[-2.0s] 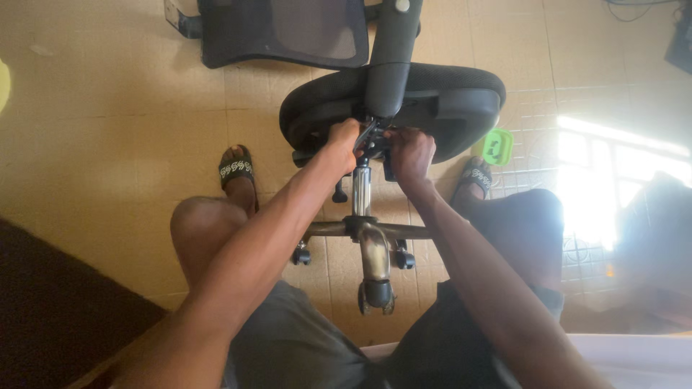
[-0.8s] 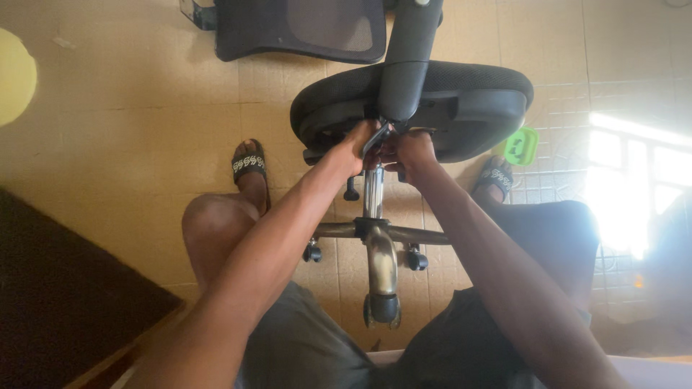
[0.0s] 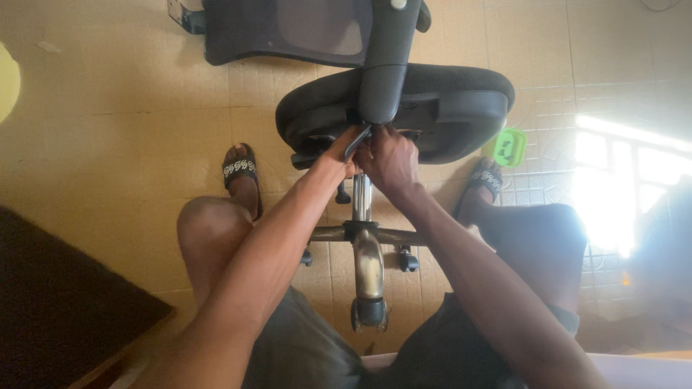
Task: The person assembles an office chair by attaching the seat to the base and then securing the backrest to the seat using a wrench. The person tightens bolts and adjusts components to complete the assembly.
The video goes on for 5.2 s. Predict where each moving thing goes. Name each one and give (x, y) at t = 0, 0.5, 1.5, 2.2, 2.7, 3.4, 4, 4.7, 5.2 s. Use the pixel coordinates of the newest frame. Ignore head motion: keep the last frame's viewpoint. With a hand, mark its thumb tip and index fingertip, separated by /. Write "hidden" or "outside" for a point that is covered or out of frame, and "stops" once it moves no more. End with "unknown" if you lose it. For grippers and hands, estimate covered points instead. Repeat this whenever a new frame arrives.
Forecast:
silver L-shaped hex wrench: hidden hidden hidden hidden (266, 86) hidden hidden (355, 145) (367, 106)
black office chair seat with wheeled base: (389, 130) (389, 132) (408, 130) (391, 116) (391, 116) (391, 116) (391, 116) (391, 116) (375, 108)
left hand: (369, 126)/(376, 137) (358, 130)/(364, 136) (341, 124)/(341, 137) (259, 95)/(270, 101) (242, 80)/(234, 77) (258, 94)/(256, 95) (257, 91)/(260, 96) (323, 108)/(317, 120) (344, 101)/(350, 107)
right hand: (364, 147)/(375, 139) (356, 146)/(374, 143) (374, 139)/(388, 155) (270, 122)/(265, 107) (262, 91)/(268, 83) (265, 105)/(279, 83) (262, 136)/(262, 132) (357, 144)/(354, 152) (376, 109)/(374, 113)

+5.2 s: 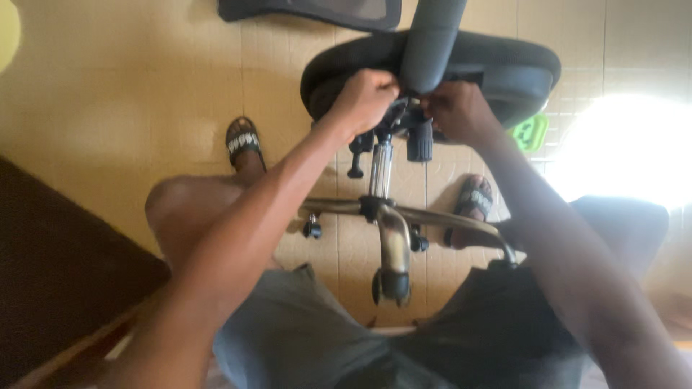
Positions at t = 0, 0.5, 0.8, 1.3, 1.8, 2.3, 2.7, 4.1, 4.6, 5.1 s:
silver L-shaped hex wrench: (417, 102) hidden hidden hidden (424, 120) (423, 129) (421, 125) hidden hidden hidden
black office chair seat with wheeled base: (422, 104) (428, 111) (424, 113) (422, 117) (422, 117) (423, 124) (422, 121) (427, 126) (428, 124) (422, 123)
left hand: (395, 95)/(399, 102) (403, 106)/(406, 118) (401, 113)/(403, 122) (401, 119)/(403, 120) (402, 111)/(407, 118) (403, 120)/(406, 126) (401, 121)/(407, 127) (401, 121)/(409, 125) (398, 123)/(407, 128) (398, 120)/(403, 133)
right hand: (427, 106)/(423, 109) (430, 117)/(428, 112) (428, 114)/(430, 115) (422, 135)/(419, 127) (438, 121)/(437, 117) (433, 129)/(431, 121) (432, 126)/(431, 123) (437, 122)/(442, 125) (429, 128)/(424, 131) (415, 148)/(405, 145)

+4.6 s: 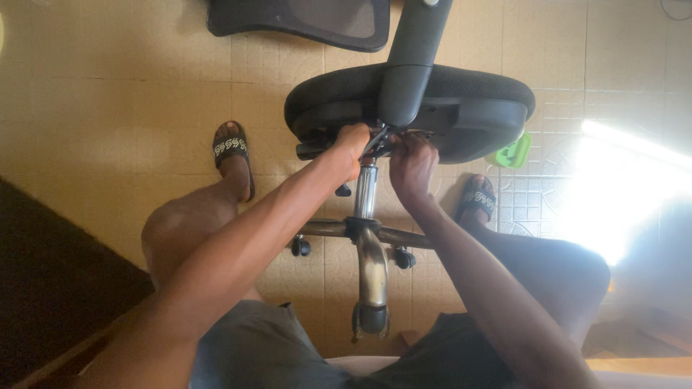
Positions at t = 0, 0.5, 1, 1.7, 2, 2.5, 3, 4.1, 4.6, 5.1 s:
silver L-shaped hex wrench: hidden hidden hidden hidden hidden hidden hidden (360, 127) (360, 120) (383, 116)
left hand: (373, 128)/(381, 134) (374, 125)/(378, 139) (373, 130)/(376, 136) (370, 130)/(375, 134) (371, 129)/(375, 134) (357, 131)/(362, 133) (347, 133)/(354, 131) (349, 126)/(351, 128) (366, 127)/(358, 123) (381, 112)/(383, 121)
right hand: (400, 136)/(396, 138) (388, 155)/(379, 151) (383, 154)/(381, 147) (376, 148)/(376, 141) (376, 144)/(382, 140) (385, 147)/(386, 138) (378, 148)/(386, 143) (376, 145)/(389, 143) (373, 144)/(386, 143) (379, 149)/(386, 143)

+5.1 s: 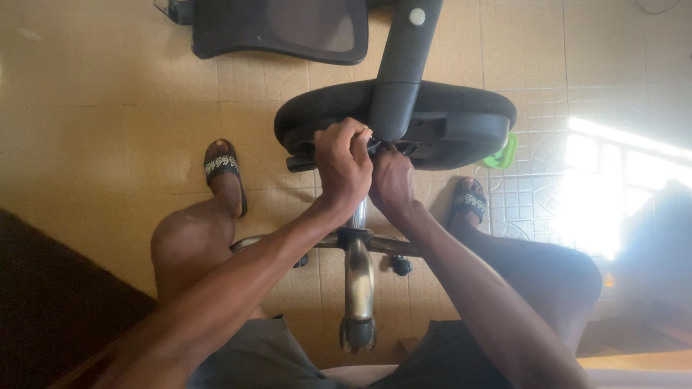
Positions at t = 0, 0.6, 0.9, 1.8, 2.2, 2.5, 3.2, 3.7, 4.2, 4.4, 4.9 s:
silver L-shaped hex wrench: (365, 133) (365, 134) (361, 128) (349, 107) (399, 132) (399, 153) (391, 141) stops
left hand: (364, 129)/(366, 138) (365, 122)/(358, 131) (354, 115)/(349, 122) (331, 97)/(338, 101) (385, 146)/(382, 144) (358, 123)/(355, 126) (372, 135)/(372, 135) (376, 132)/(380, 144) (377, 133)/(379, 143) (376, 134)/(377, 144) (375, 131)/(382, 139)
right hand: (367, 162)/(374, 155) (368, 163)/(371, 166) (382, 144)/(382, 149) (380, 156)/(374, 160) (411, 132)/(385, 136) (403, 159)/(403, 167) (402, 141)/(397, 138) (402, 140)/(397, 137) (401, 139)/(397, 135) (402, 139)/(398, 133) (398, 138)/(396, 129)

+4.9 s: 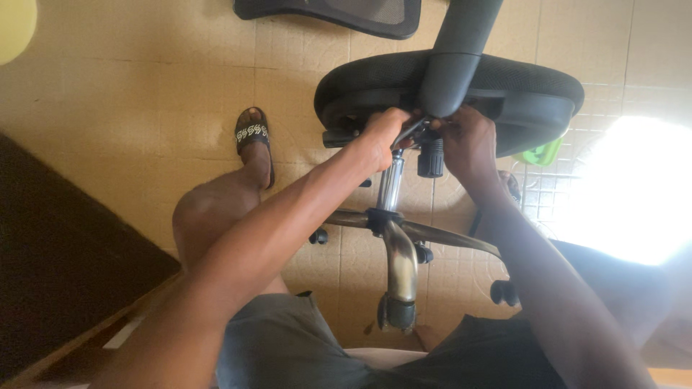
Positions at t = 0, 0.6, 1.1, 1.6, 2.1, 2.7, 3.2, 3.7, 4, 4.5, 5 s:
silver L-shaped hex wrench: (429, 122) hidden hidden hidden hidden hidden hidden hidden hidden (400, 141) (401, 148)
black office chair seat with wheeled base: (439, 121) (436, 121) (437, 123) (438, 122) (436, 122) (429, 124) (430, 124) (426, 126) (428, 126) (429, 121) (426, 120)
left hand: (410, 114)/(417, 123) (407, 115)/(413, 124) (409, 116)/(414, 124) (407, 117)/(414, 123) (401, 115)/(410, 120) (401, 116)/(405, 126) (402, 113)/(409, 125) (391, 122)/(401, 125) (403, 123)/(413, 135) (418, 124)/(417, 134) (407, 122)/(408, 128)
right hand: (437, 123)/(437, 113) (436, 123)/(443, 120) (434, 123)/(445, 121) (435, 123)/(443, 120) (436, 123)/(438, 109) (421, 130)/(420, 119) (431, 123)/(425, 129) (430, 126)/(426, 148) (406, 134)/(410, 150) (411, 128)/(411, 146) (394, 147)/(406, 151)

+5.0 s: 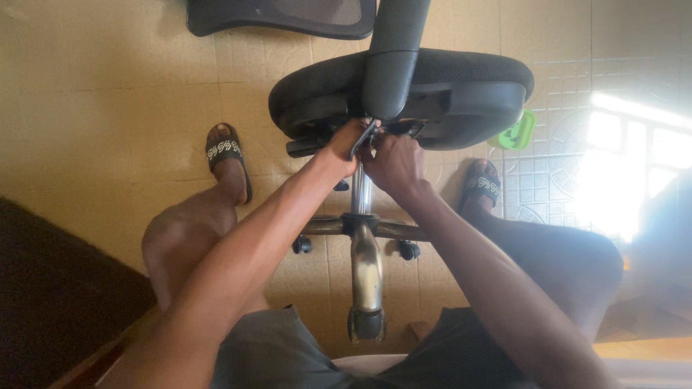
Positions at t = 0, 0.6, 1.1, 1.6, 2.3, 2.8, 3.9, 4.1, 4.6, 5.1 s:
silver L-shaped hex wrench: (372, 149) hidden hidden hidden hidden (361, 131) hidden hidden (366, 106) (444, 58)
left hand: (377, 121)/(378, 127) (362, 119)/(370, 125) (352, 121)/(359, 127) (366, 131)/(370, 141) (352, 127)/(355, 152) (346, 127)/(348, 139) (367, 107)/(357, 121) (346, 102)/(341, 109) (340, 99)/(340, 119) (303, 106)/(302, 61)
right hand: (364, 149)/(378, 151) (362, 140)/(376, 139) (358, 142)/(369, 137) (370, 143)/(379, 139) (370, 142)/(375, 136) (367, 141)/(376, 140) (368, 143)/(374, 139) (367, 142)/(370, 138) (387, 135)/(371, 129) (477, 55)/(444, 71)

